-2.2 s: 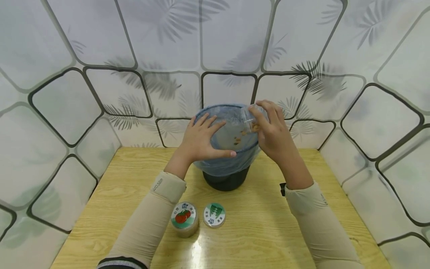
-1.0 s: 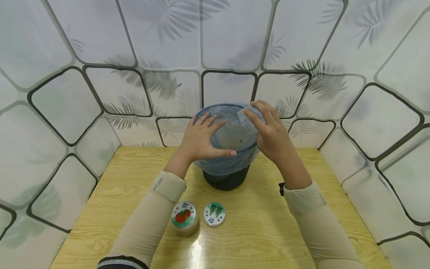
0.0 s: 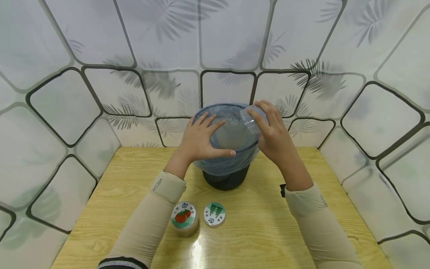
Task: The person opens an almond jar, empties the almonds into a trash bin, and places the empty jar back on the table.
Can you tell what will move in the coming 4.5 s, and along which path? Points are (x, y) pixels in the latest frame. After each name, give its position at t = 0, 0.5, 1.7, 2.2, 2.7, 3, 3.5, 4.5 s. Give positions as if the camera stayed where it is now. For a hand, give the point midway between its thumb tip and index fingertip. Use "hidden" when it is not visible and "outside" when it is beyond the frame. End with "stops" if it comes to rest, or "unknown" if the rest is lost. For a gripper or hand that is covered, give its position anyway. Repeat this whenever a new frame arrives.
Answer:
clear plastic jar without lid: (253, 119) (255, 119) (269, 123) (280, 132) (282, 140) (282, 149) (280, 163) (270, 185)
right hand: (258, 118) (260, 117) (272, 122) (283, 127) (283, 138) (281, 148) (278, 160) (269, 181)

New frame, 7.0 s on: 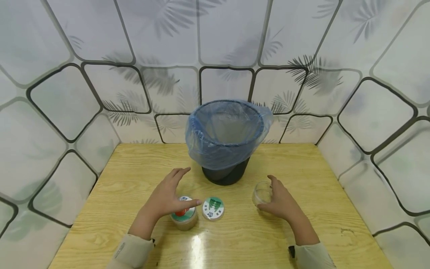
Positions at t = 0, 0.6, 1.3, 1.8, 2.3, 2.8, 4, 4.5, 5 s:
left hand: (196, 183) (195, 193) (192, 197) (192, 199) (192, 201) (193, 202) stops
right hand: (263, 188) (252, 186) (234, 188) (226, 191) (216, 196) (211, 199) (199, 206) (195, 207) (193, 211)

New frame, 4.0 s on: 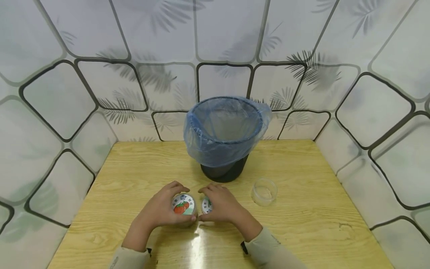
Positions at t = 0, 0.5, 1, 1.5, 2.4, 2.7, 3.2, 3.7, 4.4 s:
filled jar with red-and-green labeled lid: (184, 208) (185, 207) (184, 208) (184, 209) (184, 208) (185, 208) (185, 206) (188, 203) (198, 197)
left hand: (194, 203) (194, 203) (193, 204) (192, 205) (191, 205) (191, 205) (191, 205) (194, 202) (203, 197)
right hand: (198, 204) (194, 205) (192, 209) (190, 212) (189, 213) (189, 213) (190, 211) (190, 203) (196, 197)

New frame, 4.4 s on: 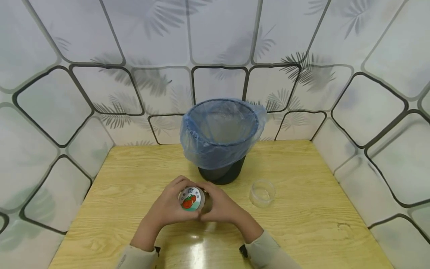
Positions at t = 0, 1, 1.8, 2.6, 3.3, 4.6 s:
filled jar with red-and-green labeled lid: (195, 200) (205, 200) (211, 200) stops
left hand: (200, 200) (207, 198) (209, 197) (210, 198) stops
right hand: (193, 200) (202, 201) (208, 201) stops

